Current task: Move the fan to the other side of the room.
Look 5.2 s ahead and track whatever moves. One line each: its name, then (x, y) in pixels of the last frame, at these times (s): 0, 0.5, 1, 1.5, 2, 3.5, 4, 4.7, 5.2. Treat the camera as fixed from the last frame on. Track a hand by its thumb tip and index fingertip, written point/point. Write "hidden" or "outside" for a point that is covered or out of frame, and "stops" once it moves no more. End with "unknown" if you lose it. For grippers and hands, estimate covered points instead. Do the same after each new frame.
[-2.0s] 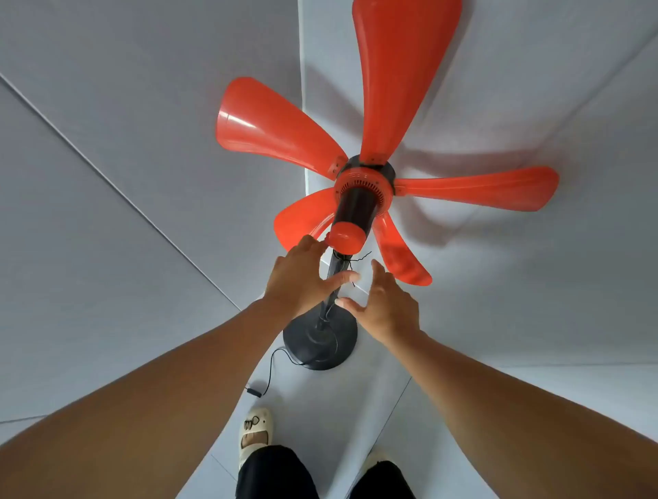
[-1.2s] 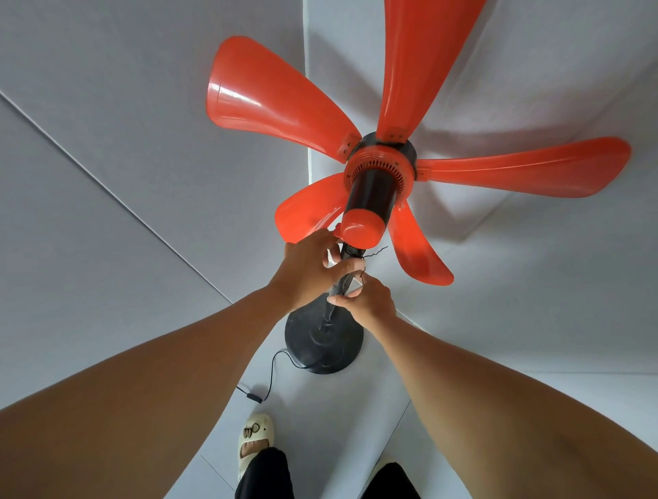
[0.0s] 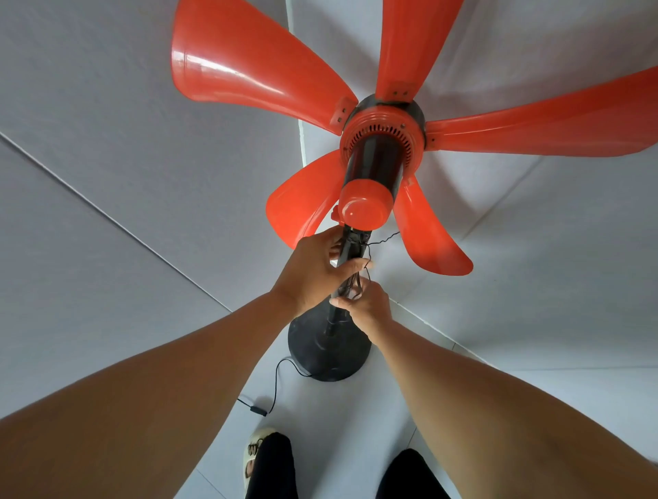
red-bladed pedestal fan: (370, 185) (368, 185) (381, 125) outside hidden hidden hidden hidden hidden
black power cord with switch and plug: (276, 385) (276, 385) (274, 414) (253, 495) outside hidden hidden hidden hidden
left hand: (370, 260)/(356, 236) (369, 259)/(355, 240) (382, 232)/(364, 207) (497, 97)/(445, 62) unknown
right hand: (330, 299)/(341, 291) (326, 299)/(337, 291) (332, 295)/(340, 284) (346, 279)/(365, 250) (467, 333)/(468, 274) unknown

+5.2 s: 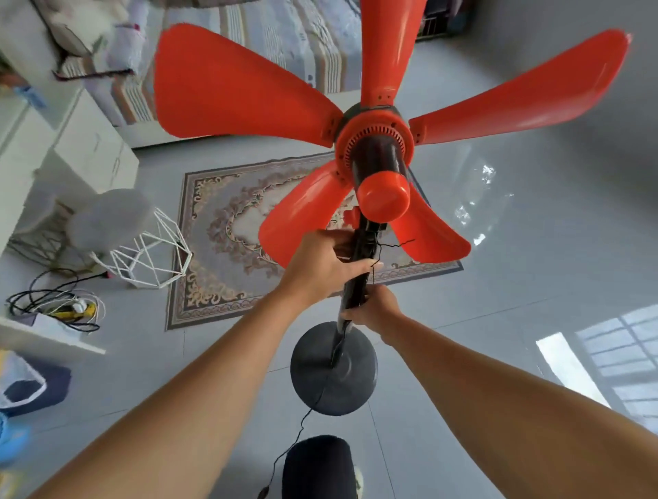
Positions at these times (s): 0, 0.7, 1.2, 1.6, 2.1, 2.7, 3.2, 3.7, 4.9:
red-bladed pedestal fan: (380, 177) (597, 85) outside outside outside outside outside outside outside
black power cord with switch and plug: (293, 442) (632, 123) outside outside outside outside outside outside outside
left hand: (379, 263)/(370, 251) (591, 136)/(584, 127) outside outside outside outside outside outside outside
right hand: (340, 316)/(347, 301) (523, 194)/(529, 189) (595, 144)/(589, 142) (615, 109)/(610, 109) (646, 72)/(640, 74) (656, 39)/(650, 40) outside outside/(657, 12) (627, 26)/(630, 18)

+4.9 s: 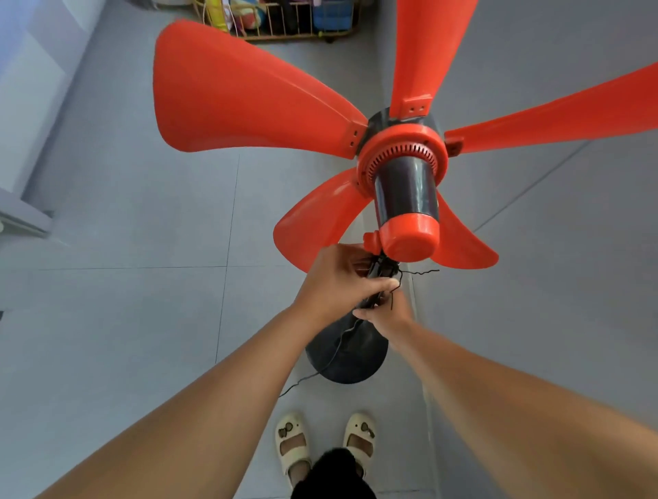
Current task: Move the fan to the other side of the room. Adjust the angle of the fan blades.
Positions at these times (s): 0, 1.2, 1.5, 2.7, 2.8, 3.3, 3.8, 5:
red-bladed pedestal fan: (405, 206) (449, 236) (443, 233) (440, 235) (441, 229) (441, 221) (426, 232) (356, 250)
black power cord with switch and plug: (314, 374) (342, 355) (344, 358) (274, 383) stops
left hand: (392, 282)/(390, 272) (415, 286)/(421, 268) (416, 286)/(418, 270) (394, 253)/(398, 221) (390, 244)/(393, 209) (386, 215)/(388, 177) (358, 206)/(360, 159) (326, 291)/(312, 245)
right hand: (352, 314)/(362, 294) (380, 307)/(387, 298) (379, 308)/(388, 291) (477, 244)/(476, 240) (458, 226)/(465, 234) (417, 224)/(452, 226) (424, 254)/(433, 243) (399, 258)/(374, 228)

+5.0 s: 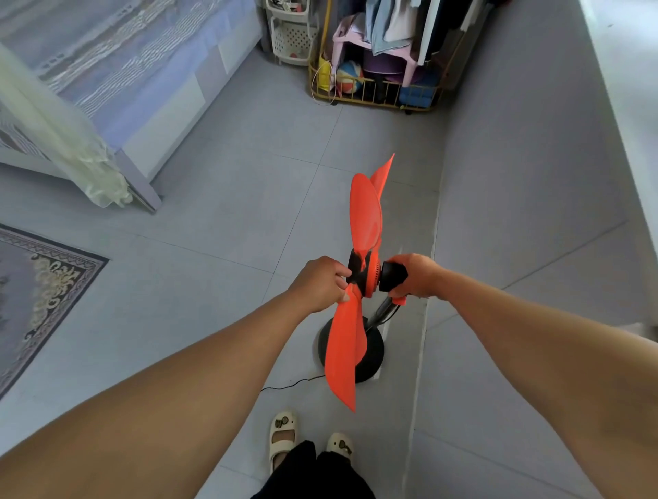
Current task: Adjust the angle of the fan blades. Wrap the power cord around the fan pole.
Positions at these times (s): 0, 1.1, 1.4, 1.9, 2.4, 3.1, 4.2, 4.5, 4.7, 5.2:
red-bladed pedestal fan: (372, 283) (361, 286) (377, 329) stops
black power cord with switch and plug: (293, 384) (293, 384) (293, 384) (293, 384) (293, 384) (293, 384) (293, 384) (112, 494) (115, 494) (115, 482)
left hand: (347, 298)/(346, 271) (328, 306)/(326, 288) (294, 316)/(296, 296) (126, 403)/(139, 382) (18, 483)/(31, 467) outside (96, 492)/(94, 474) outside/(96, 497) outside/(104, 498) (94, 491)/(98, 491)
right hand: (395, 294)/(386, 272) (374, 272)/(375, 276) (329, 286)/(333, 292) (158, 364)/(168, 369) (73, 457)/(75, 458) (79, 474)/(75, 478) (115, 483)/(116, 470) (123, 486)/(121, 477) (125, 492)/(126, 483) (121, 487)/(125, 490)

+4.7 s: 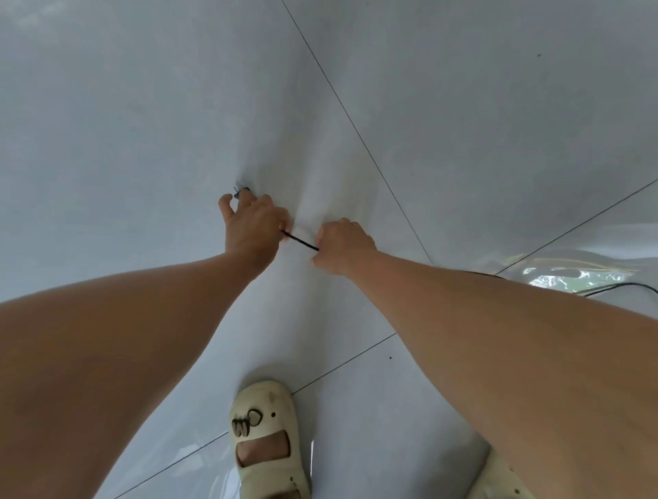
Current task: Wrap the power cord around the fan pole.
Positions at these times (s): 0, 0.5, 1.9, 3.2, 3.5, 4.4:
black power cord with switch and plug: (302, 242) (365, 237) hidden hidden hidden hidden
left hand: (276, 229)/(283, 233) (324, 218)/(330, 227) unknown
right hand: (323, 255)/(321, 239) (370, 259)/(364, 269) unknown

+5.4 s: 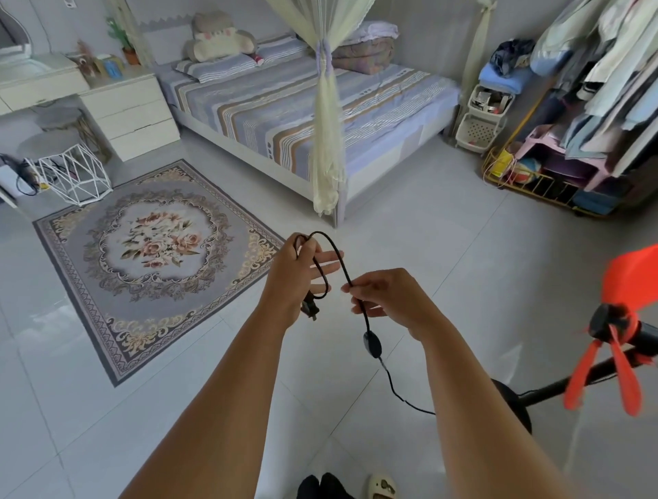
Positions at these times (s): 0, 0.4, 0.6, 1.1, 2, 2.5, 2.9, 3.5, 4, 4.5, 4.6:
black power cord with switch and plug: (349, 282) (401, 288) (419, 289) (426, 308) (474, 351) (513, 326) (572, 338) outside outside outside (657, 244)
left hand: (312, 239)/(318, 251) (382, 239)/(388, 250) (406, 250)/(409, 254) (417, 273)/(425, 273) (485, 349)/(476, 360) (530, 313)/(533, 329) (598, 321)/(604, 326) outside outside outside outside
right hand: (353, 288)/(346, 290) (405, 290)/(404, 302) (426, 311)/(423, 315) (452, 321)/(451, 329) (486, 377)/(487, 359) (572, 346)/(559, 340) (650, 323)/(647, 312) outside outside outside outside

